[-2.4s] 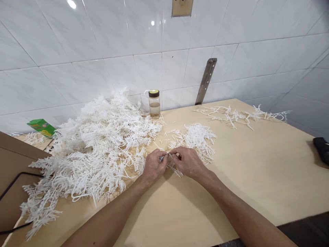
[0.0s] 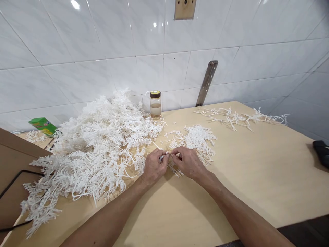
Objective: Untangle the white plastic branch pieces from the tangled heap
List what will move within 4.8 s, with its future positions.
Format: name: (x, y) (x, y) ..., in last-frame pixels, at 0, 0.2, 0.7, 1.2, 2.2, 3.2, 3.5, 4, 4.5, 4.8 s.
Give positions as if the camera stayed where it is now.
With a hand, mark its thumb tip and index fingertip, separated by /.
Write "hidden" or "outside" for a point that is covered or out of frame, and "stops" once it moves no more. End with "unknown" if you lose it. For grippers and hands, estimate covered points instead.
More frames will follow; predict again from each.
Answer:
white plastic branch sprig: (173, 165) (173, 165) (174, 167) (175, 157) (176, 164) (168, 160) (169, 161) stops
left hand: (167, 155)/(169, 157) (167, 155)/(169, 157) (167, 157)/(170, 160) (167, 153)/(168, 157) (170, 155)/(171, 159) (166, 150)/(169, 150) (168, 151)/(169, 152) (170, 156)/(169, 156) (168, 153)/(166, 158) (169, 155)/(165, 161)
right hand: (174, 155)/(171, 157) (173, 155)/(170, 158) (175, 156)/(172, 158) (193, 141)/(195, 141) (183, 148)/(182, 150) (171, 154)/(170, 155) (171, 154)/(171, 155) (174, 154)/(174, 156) (171, 154)/(171, 151) (169, 153)/(170, 153)

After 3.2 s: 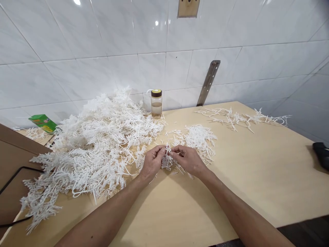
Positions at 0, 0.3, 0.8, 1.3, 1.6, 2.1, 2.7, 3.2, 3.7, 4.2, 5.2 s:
left hand: (167, 148)/(169, 149) (168, 150)/(170, 151) (170, 155)/(169, 155) (168, 152)/(166, 157) (170, 153)/(165, 160) (169, 150)/(166, 156) (168, 151)/(168, 155) (169, 153)/(169, 155) (169, 152)/(168, 155) (170, 153)/(168, 158) (168, 152)/(167, 153)
right hand: (171, 153)/(170, 154) (172, 153)/(171, 154) (174, 153)/(174, 156) (171, 153)/(171, 150) (169, 152)/(171, 152) (172, 150)/(174, 151) (174, 144)/(174, 153) (172, 152)/(172, 155) (173, 151)/(174, 156) (175, 151)/(175, 155) (171, 152)/(170, 155)

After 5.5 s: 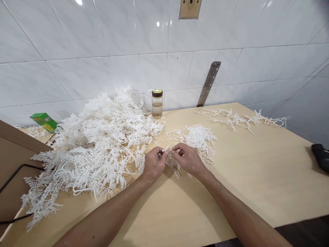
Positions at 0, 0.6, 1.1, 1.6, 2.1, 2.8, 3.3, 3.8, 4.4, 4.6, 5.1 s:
right hand: (173, 152)/(173, 153) (176, 152)/(175, 153) (181, 142)/(182, 145) (170, 152)/(172, 157) (172, 152)/(171, 155) (173, 154)/(174, 157) (186, 144)/(188, 138) (168, 153)/(171, 157) (170, 153)/(172, 157) (171, 154)/(172, 157) (172, 156)/(171, 159)

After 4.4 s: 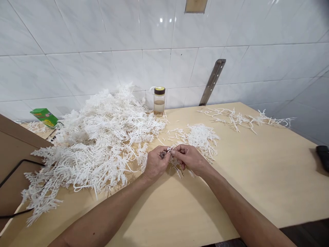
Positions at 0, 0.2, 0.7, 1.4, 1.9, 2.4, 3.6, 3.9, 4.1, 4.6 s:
left hand: (169, 153)/(172, 151) (170, 152)/(172, 151) (169, 151)/(169, 155) (168, 149)/(167, 154) (170, 149)/(170, 153) (170, 149)/(169, 155) (170, 152)/(168, 157) (173, 152)/(169, 158) (171, 149)/(167, 155) (171, 148)/(168, 153)
right hand: (172, 151)/(174, 155) (173, 152)/(173, 155) (174, 155)/(173, 157) (188, 143)/(188, 145) (170, 153)/(170, 155) (171, 153)/(172, 156) (174, 156)/(174, 158) (177, 153)/(178, 153) (184, 142)/(184, 146) (172, 150)/(173, 155)

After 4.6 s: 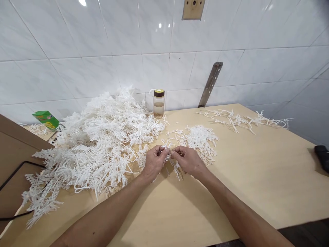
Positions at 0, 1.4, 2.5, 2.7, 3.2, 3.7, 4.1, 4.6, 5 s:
white plastic branch sprig: (172, 161) (170, 156) (171, 154) (170, 155) (171, 154) stops
left hand: (170, 149)/(168, 154) (163, 149)/(166, 147) (167, 152)/(168, 146) (167, 150)/(167, 147) (168, 149)/(168, 146) (169, 152)/(170, 150) (168, 151)/(168, 146) (171, 150)/(171, 151) (171, 149)/(171, 150)
right hand: (172, 151)/(172, 156) (199, 136)/(200, 136) (175, 153)/(170, 146) (170, 161)/(164, 150) (175, 149)/(174, 149) (176, 148)/(175, 152) (179, 145)/(179, 149) (175, 147)/(176, 150) (175, 147)/(173, 145)

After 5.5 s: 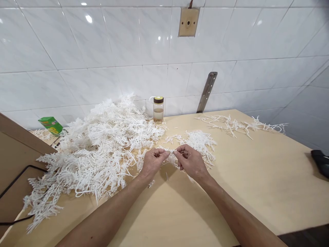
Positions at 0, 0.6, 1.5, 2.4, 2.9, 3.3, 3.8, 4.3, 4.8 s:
white plastic branch sprig: (172, 158) (171, 163) (170, 163) (169, 161) (170, 161) (170, 163) stops
right hand: (174, 151)/(176, 154) (173, 153)/(175, 155) (174, 153)/(173, 156) (174, 155)/(175, 154) (175, 154)/(173, 154) (172, 157)/(172, 158) (172, 158)/(173, 159) (172, 159)/(174, 160) (172, 159)/(174, 162)

